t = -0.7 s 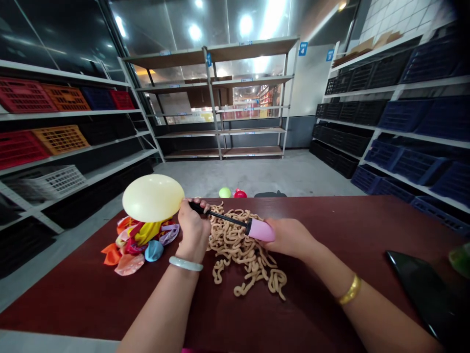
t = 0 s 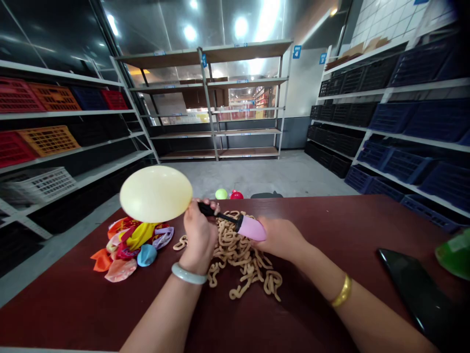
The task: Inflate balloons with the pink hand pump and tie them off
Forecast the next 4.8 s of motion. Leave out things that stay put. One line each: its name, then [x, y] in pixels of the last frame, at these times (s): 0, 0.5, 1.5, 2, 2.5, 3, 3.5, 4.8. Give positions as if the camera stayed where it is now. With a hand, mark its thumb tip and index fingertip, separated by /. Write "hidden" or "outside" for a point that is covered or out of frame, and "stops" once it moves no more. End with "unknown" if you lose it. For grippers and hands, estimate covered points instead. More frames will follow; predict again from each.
pale yellow inflated balloon: [156, 193] [157, 198] [132, 200] [179, 194] [128, 200] [177, 193] [145, 189] [138, 191]
left hand: [201, 199]/[200, 202] [196, 200]/[196, 205] [182, 197]/[181, 202] [221, 204]/[222, 210] [179, 197]/[178, 200] [217, 203]/[216, 207] [194, 194]/[194, 198] [188, 195]/[186, 199]
right hand: [251, 240]/[257, 225] [259, 241]/[265, 230] [261, 240]/[265, 228] [253, 242]/[256, 226] [257, 242]/[261, 229] [257, 242]/[260, 230] [250, 244]/[254, 226] [254, 242]/[259, 228]

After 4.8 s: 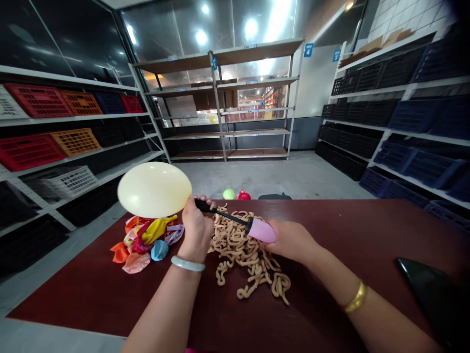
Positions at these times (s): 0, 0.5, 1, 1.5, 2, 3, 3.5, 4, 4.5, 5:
pale yellow inflated balloon: [154, 189] [175, 190] [187, 189] [124, 189] [182, 191] [143, 191] [190, 188] [155, 189] [153, 193] [185, 196]
left hand: [199, 195]/[197, 198] [215, 201]/[215, 205] [228, 203]/[228, 208] [186, 193]/[186, 197] [227, 205]/[227, 210] [194, 194]/[193, 198] [229, 204]/[230, 208] [203, 194]/[204, 200] [200, 195]/[201, 201] [232, 206]/[233, 210]
right hand: [262, 244]/[267, 229] [265, 242]/[272, 231] [261, 242]/[265, 227] [263, 238]/[270, 227] [262, 240]/[268, 227] [269, 237]/[276, 227] [265, 239]/[271, 228] [262, 242]/[268, 228] [268, 241]/[275, 231] [264, 241]/[270, 230]

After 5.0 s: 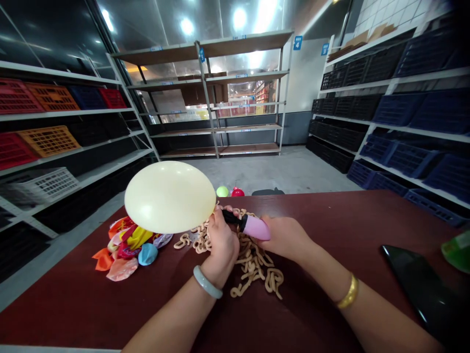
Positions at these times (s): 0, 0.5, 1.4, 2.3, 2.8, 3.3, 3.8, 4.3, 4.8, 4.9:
pale yellow inflated balloon: [170, 197] [123, 200] [185, 191] [183, 182] [244, 176] [246, 180] [250, 175] [170, 168] [194, 160] [184, 163]
pink hand pump: [257, 228] [256, 225] [257, 233] [295, 216] [308, 224] stops
left hand: [223, 205]/[223, 209] [184, 197]/[184, 200] [226, 205]/[226, 209] [217, 199]/[217, 203] [254, 215]/[252, 227] [265, 224]/[262, 234] [262, 225]/[261, 230] [198, 193]/[202, 198] stops
right hand: [256, 238]/[263, 226] [257, 235]/[263, 223] [256, 240]/[246, 214] [300, 224]/[289, 208] [262, 214]/[258, 224] unknown

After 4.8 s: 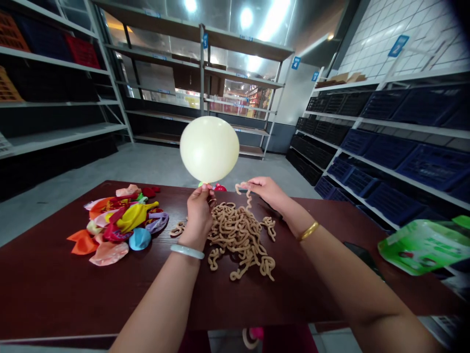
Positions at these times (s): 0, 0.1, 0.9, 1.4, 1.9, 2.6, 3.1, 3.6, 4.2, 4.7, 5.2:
pale yellow inflated balloon: [209, 149] [199, 151] [219, 156] [232, 160] [235, 151] [217, 159] [248, 167] [251, 169] [249, 163] [246, 165] [242, 161]
short tan string: [245, 188] [244, 185] [220, 193] [200, 193] [221, 194] [224, 192] [239, 201] [243, 203] stops
right hand: [243, 185]/[242, 191] [247, 178]/[245, 182] [223, 196]/[225, 199] [217, 179]/[213, 184] [218, 195]/[210, 197] [229, 193]/[229, 199] [247, 204]/[241, 207] [249, 204]/[248, 206] [250, 201]/[247, 204] [252, 204]/[252, 206] [252, 202]/[247, 203]

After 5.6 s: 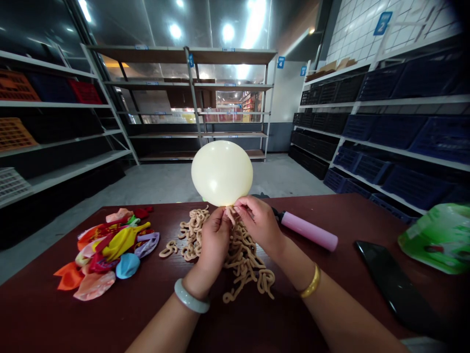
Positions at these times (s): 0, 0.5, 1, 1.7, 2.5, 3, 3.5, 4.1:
pale yellow inflated balloon: [222, 173] [220, 172] [223, 172] [223, 177] [222, 165] [212, 170] [221, 176] [227, 175]
short tan string: [229, 212] [229, 212] [231, 212] [228, 212] [232, 211] [234, 211] [246, 218] [239, 211]
left hand: [230, 212]/[235, 213] [229, 215]/[235, 217] [228, 213]/[232, 219] [229, 214]/[234, 218] [227, 212]/[232, 216] [233, 213]/[236, 218] [243, 212]/[242, 225] [235, 210]/[237, 213]
right hand: [240, 207]/[236, 209] [237, 211]/[232, 213] [238, 211]/[236, 214] [233, 212]/[233, 211] [235, 205]/[234, 211] [239, 205]/[238, 206] [247, 199]/[250, 202] [238, 204]/[240, 209]

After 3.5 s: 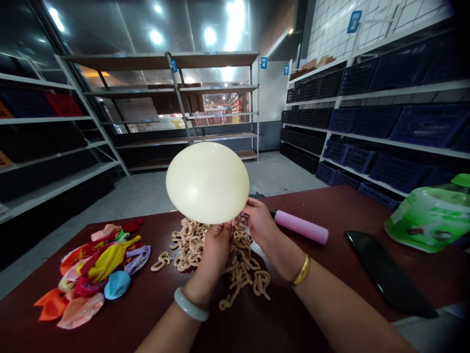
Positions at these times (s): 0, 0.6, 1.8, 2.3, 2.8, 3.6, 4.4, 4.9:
pink hand pump: [291, 223] [291, 223] [291, 223] [291, 223] [291, 223] [257, 216] [250, 227] [251, 228]
short tan string: [236, 222] [228, 215] hidden hidden hidden hidden hidden hidden
lavender balloon: [138, 258] [138, 258] [138, 258] [162, 226] [215, 217] [187, 217] [188, 221] [198, 221]
left hand: [232, 216]/[233, 229] [225, 215]/[228, 217] [174, 219]/[178, 212] [171, 221]/[189, 221] [205, 211]/[215, 210] [189, 211]/[193, 207] [197, 208]/[204, 208] [214, 213]/[217, 214]
right hand: [235, 202]/[239, 205] [226, 208]/[230, 213] [186, 220]/[176, 213] [153, 246]/[151, 237] [216, 220]/[211, 222] [257, 225]/[255, 207] [249, 238]/[247, 221] [248, 239]/[249, 225]

